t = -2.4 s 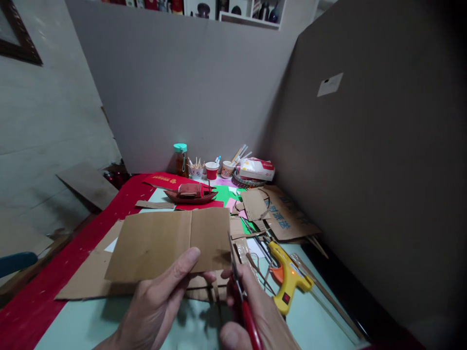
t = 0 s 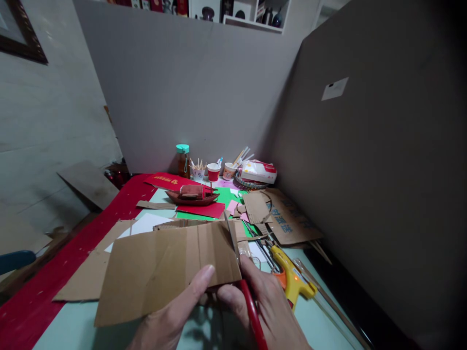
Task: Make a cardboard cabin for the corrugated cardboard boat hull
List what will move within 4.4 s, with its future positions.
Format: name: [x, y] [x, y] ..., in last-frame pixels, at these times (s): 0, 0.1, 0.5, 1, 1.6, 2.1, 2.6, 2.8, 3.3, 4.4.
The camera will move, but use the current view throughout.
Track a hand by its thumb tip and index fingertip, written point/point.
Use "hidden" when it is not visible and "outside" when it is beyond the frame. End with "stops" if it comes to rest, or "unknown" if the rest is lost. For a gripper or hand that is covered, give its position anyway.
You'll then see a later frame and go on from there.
brown cardboard cabin piece: hidden [169, 270] [173, 242] [179, 243] [180, 243] [188, 248] [190, 255] [189, 258] [191, 261] [200, 273]
red-handled scissors: [245, 287] [247, 285] [280, 281] [272, 294] [263, 309] [262, 306] [258, 308] [256, 305] [251, 298] [255, 303]
right hand: [217, 283]/[226, 288] [220, 277]/[228, 291] [259, 283]/[251, 287] unknown

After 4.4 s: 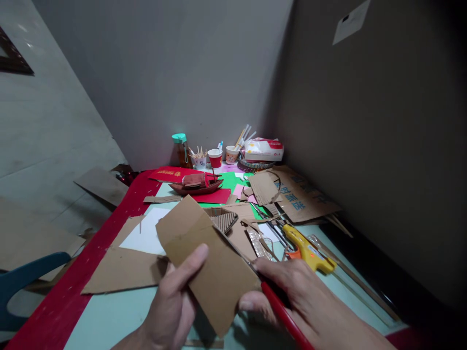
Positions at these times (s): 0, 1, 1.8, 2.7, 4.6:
brown cardboard cabin piece: [207, 261] [211, 272] [214, 277] [220, 283] [221, 290]
red-handled scissors: [266, 287] [271, 290] [290, 274] [271, 302] [258, 289]
left hand: [201, 237]/[196, 223] [207, 242]/[187, 218] [201, 240]/[195, 225] [215, 246]/[201, 217] [207, 239]/[188, 224]
right hand: [239, 294]/[245, 296] [270, 295]/[263, 310] [256, 281]/[265, 287] [267, 319]/[256, 284] [258, 304]/[246, 303]

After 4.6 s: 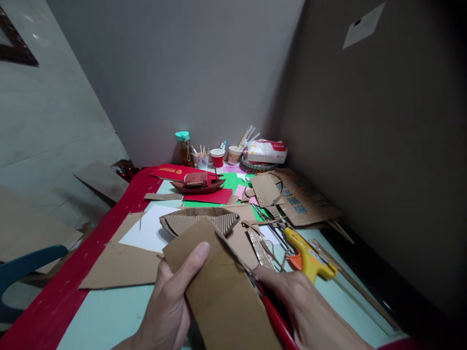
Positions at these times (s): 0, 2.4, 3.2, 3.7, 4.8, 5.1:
brown cardboard cabin piece: [222, 292] [74, 196] [201, 187] [204, 201] [207, 219] [204, 219]
red-handled scissors: [260, 292] [290, 336] hidden hidden [277, 199] [277, 199]
left hand: [209, 239]/[190, 223] [62, 183]/[34, 190] [172, 186]/[164, 174] [190, 199]/[195, 201] [189, 211]/[199, 213] [189, 211]/[199, 213]
right hand: [259, 308]/[247, 305] [285, 318]/[265, 289] [223, 205]/[221, 200] [230, 212]/[205, 200] [221, 225]/[208, 217] [221, 227]/[205, 219]

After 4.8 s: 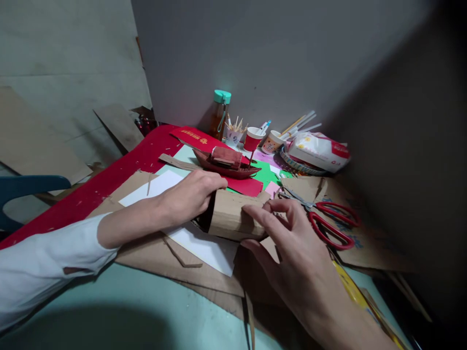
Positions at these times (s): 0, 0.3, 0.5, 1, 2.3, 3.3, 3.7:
brown cardboard cabin piece: [235, 214] [232, 213] [230, 213] [231, 215] [228, 216] [216, 228] [212, 225]
corrugated cardboard boat hull: [226, 233] [226, 233] [226, 233] [226, 233] [214, 229] [223, 249] [214, 250]
left hand: [212, 193]/[224, 201] [212, 194]/[224, 201] [213, 194]/[223, 202] [212, 195]/[235, 195] [214, 195]/[217, 204] [214, 190]/[221, 184] [185, 196]/[190, 181]
right hand: [256, 232]/[244, 217] [254, 234]/[240, 217] [251, 235]/[237, 223] [255, 238]/[242, 236] [253, 233]/[234, 205] [257, 240]/[242, 237] [247, 247]/[234, 244]

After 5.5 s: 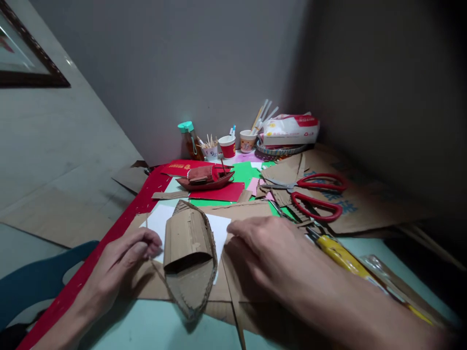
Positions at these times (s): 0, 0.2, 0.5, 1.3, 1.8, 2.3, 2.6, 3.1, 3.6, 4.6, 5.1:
brown cardboard cabin piece: [188, 239] [192, 236] [189, 236] [193, 234] [191, 245] [198, 248] [198, 247] [192, 246] [193, 248] [206, 249] [204, 248]
corrugated cardboard boat hull: [190, 264] [190, 261] [183, 246] [187, 247] [192, 254] [209, 258] [205, 258] [201, 257] [197, 268] [202, 273] [202, 271]
right hand: [242, 247]/[244, 261] [234, 293]/[224, 285] [200, 304]/[199, 291] [210, 285]/[198, 296] [241, 208]/[236, 211] [237, 217]/[228, 217] [232, 226]/[223, 227] [230, 214]/[220, 216] [229, 227]/[225, 237] [229, 226]/[223, 231] [233, 226]/[223, 227]

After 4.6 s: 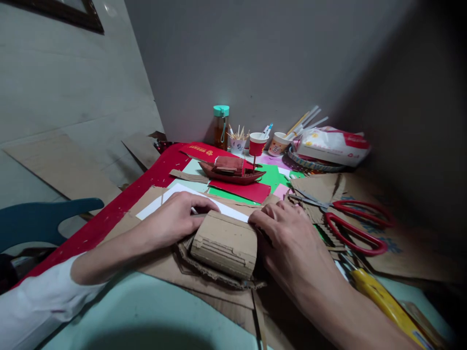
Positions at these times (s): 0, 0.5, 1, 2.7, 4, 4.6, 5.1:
brown cardboard cabin piece: [225, 244] [225, 243] [215, 235] [222, 232] [226, 233] [226, 235] [230, 237]
corrugated cardboard boat hull: [219, 267] [220, 267] [229, 247] [224, 246] [218, 244] [219, 245] [223, 247]
left hand: [216, 221]/[225, 220] [218, 223]/[222, 232] [214, 218]/[219, 219] [199, 253]/[199, 260] [184, 227]/[159, 266] [199, 226]/[188, 237] [208, 225]/[211, 222]
right hand: [260, 229]/[249, 232] [267, 230]/[252, 227] [311, 213]/[297, 210] [267, 249]/[262, 250] [301, 227]/[277, 211] [300, 228]/[280, 217] [306, 223]/[286, 214]

